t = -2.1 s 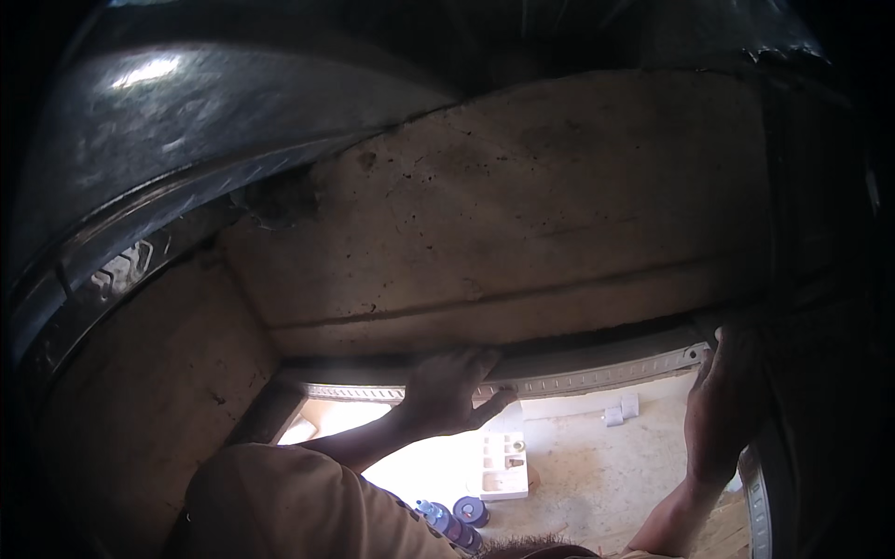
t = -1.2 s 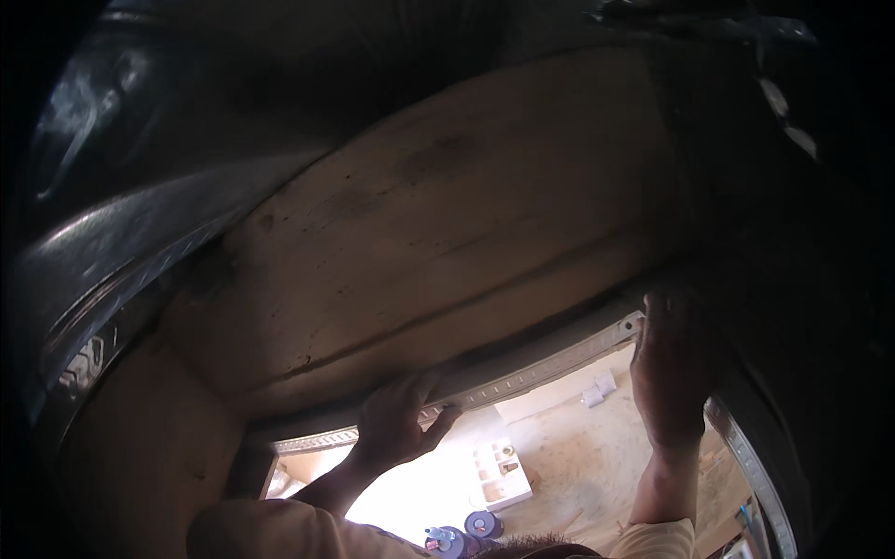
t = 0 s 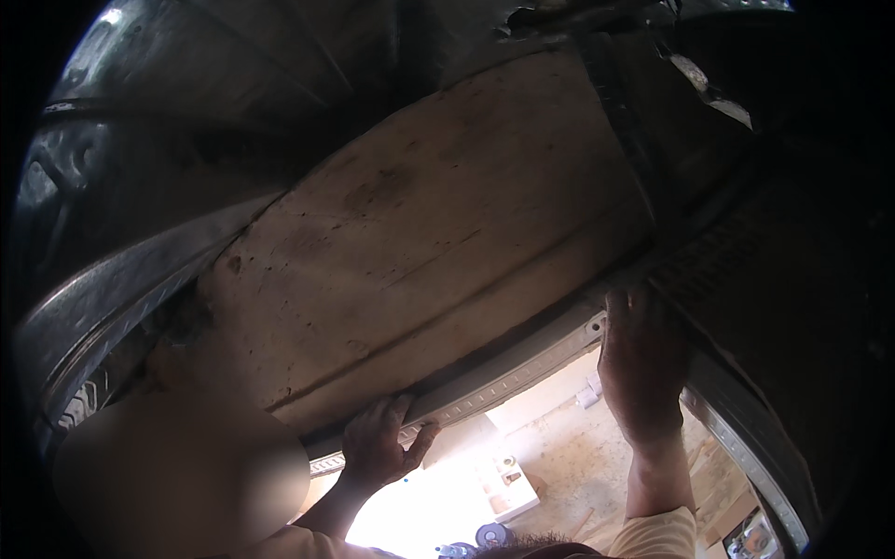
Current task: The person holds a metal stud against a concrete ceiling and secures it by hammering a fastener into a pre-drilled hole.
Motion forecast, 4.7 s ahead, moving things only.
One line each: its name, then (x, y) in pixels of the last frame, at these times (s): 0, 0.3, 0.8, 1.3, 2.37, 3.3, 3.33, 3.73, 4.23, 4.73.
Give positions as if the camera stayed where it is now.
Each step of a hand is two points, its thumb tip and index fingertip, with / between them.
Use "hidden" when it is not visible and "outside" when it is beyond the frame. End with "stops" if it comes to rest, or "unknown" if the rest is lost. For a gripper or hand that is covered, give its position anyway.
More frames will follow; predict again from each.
left hand: (435, 426)/(407, 399) (435, 427)/(407, 399) (435, 428)/(409, 399) (434, 428)/(409, 400) (433, 428)/(407, 400) (437, 428)/(400, 403) (438, 429)/(401, 404) (452, 421)/(415, 402) (447, 427)/(415, 408) (401, 453)/(383, 421)
right hand: (626, 321)/(627, 309) (625, 318)/(626, 308) (626, 320)/(625, 308) (627, 321)/(626, 311) (627, 320)/(626, 313) (617, 321)/(623, 302) (617, 321)/(623, 301) (623, 318)/(631, 290) (646, 307)/(653, 289) (653, 302)/(667, 289)

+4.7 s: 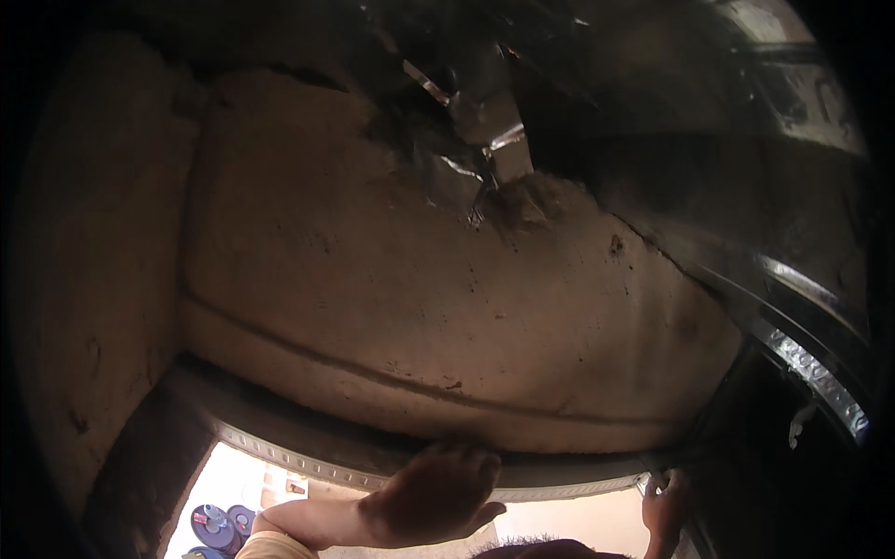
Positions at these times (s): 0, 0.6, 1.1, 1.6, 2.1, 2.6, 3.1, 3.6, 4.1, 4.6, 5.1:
left hand: (502, 506)/(488, 465) (466, 492)/(451, 459) stops

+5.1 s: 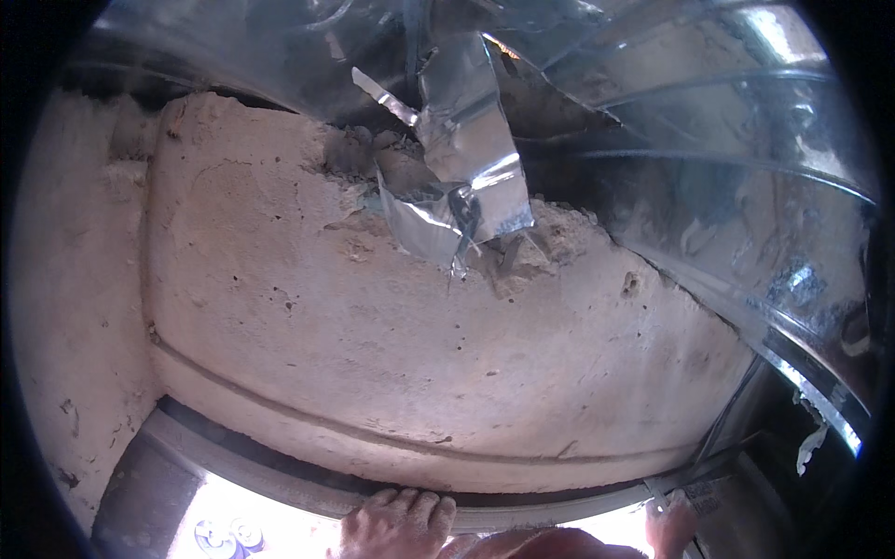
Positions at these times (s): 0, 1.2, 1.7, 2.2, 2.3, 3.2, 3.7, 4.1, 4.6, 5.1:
left hand: (460, 532)/(442, 499) (437, 534)/(441, 508) (441, 537)/(441, 507) (450, 548)/(439, 511) (450, 548)/(437, 510) (470, 531)/(437, 497) (432, 515)/(416, 477) (483, 519)/(472, 484) (490, 522)/(487, 495) (478, 512)/(482, 492)

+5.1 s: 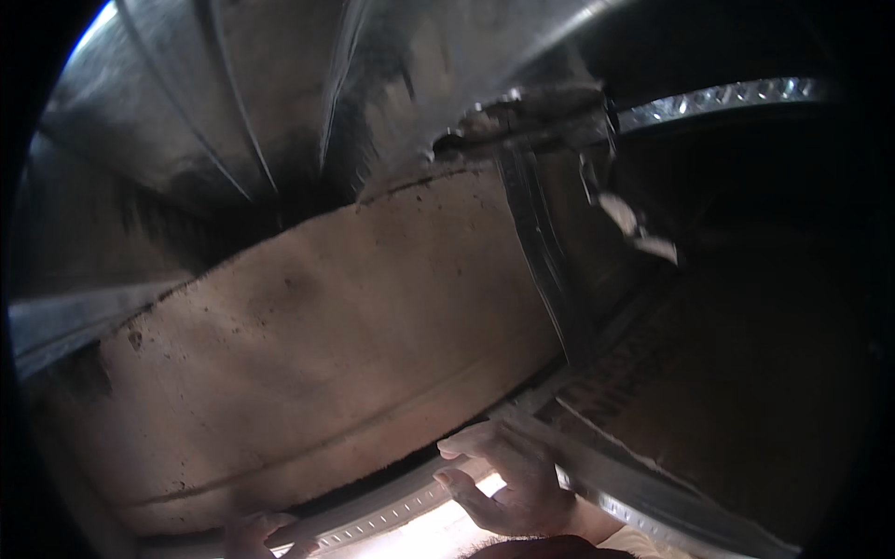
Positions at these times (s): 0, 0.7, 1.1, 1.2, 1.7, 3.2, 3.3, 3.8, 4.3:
left hand: (305, 539)/(296, 521) (332, 545)/(308, 525) (337, 545)/(309, 527) (337, 544)/(308, 528) (341, 547)/(313, 530) (321, 548)/(301, 529) (335, 545)/(309, 524) (339, 548)/(309, 526) (343, 541)/(311, 523)
right hand: (449, 474)/(455, 447) (594, 450)/(610, 368) (596, 425)/(623, 354) (593, 410)/(612, 346) (565, 395)/(558, 345) (568, 394)/(562, 351) (570, 390)/(562, 352) (573, 383)/(570, 350) (560, 321)/(562, 259)

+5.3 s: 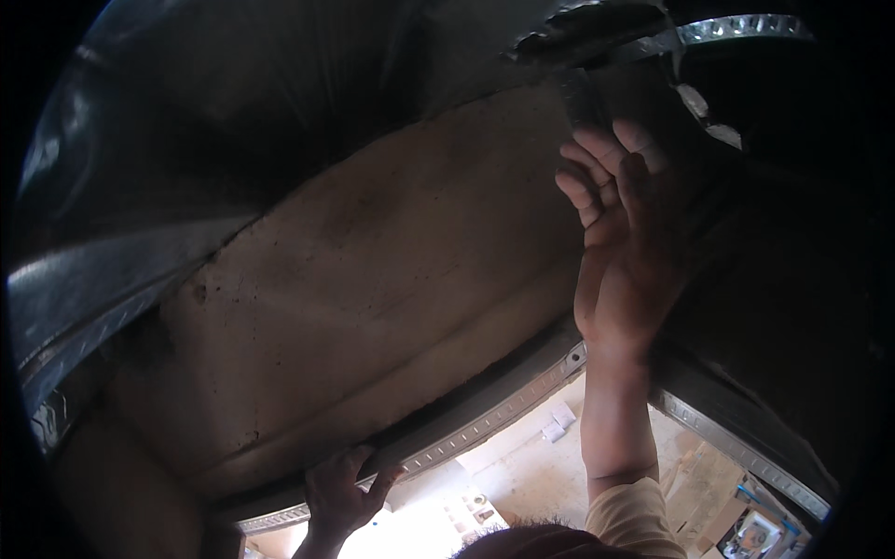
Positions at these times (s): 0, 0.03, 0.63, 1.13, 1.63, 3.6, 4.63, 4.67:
left hand: (401, 471)/(367, 453) (400, 471)/(367, 453) (398, 470)/(368, 453) (396, 471)/(366, 452) (396, 471)/(366, 449) (375, 454)/(362, 448) (396, 464)/(370, 446) (396, 464)/(370, 447)
right hand: (640, 162)/(624, 122) (640, 162)/(625, 121) (636, 152)/(618, 104) (642, 159)/(621, 117) (651, 186)/(630, 157) (594, 207)/(572, 186) (622, 199)/(599, 172) (623, 200)/(601, 172)

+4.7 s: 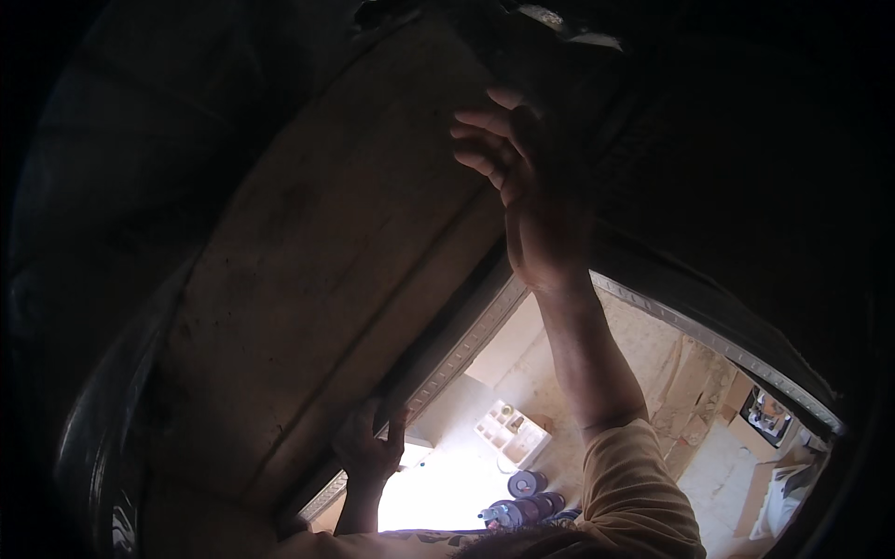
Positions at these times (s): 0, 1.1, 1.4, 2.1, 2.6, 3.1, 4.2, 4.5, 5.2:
yellowish-brown pipe: hidden hidden hidden hidden (442, 2) (442, 2) (471, 118) (476, 113) (477, 114)
left hand: (404, 411)/(376, 402) (405, 411)/(377, 402) (404, 410)/(379, 403) (415, 406)/(386, 397) (258, 438)/(225, 418) (202, 410)/(166, 391) (334, 379)/(310, 359) (356, 371)/(329, 350) (368, 366)/(342, 345)
right hand: (522, 118)/(497, 94) (501, 63)/(461, 41) (508, 67)/(468, 45) (471, 124)/(446, 88) (415, 229)/(396, 213) (539, 163)/(488, 131) (499, 188)/(461, 176) (478, 171)/(476, 201) (506, 169)/(450, 168)

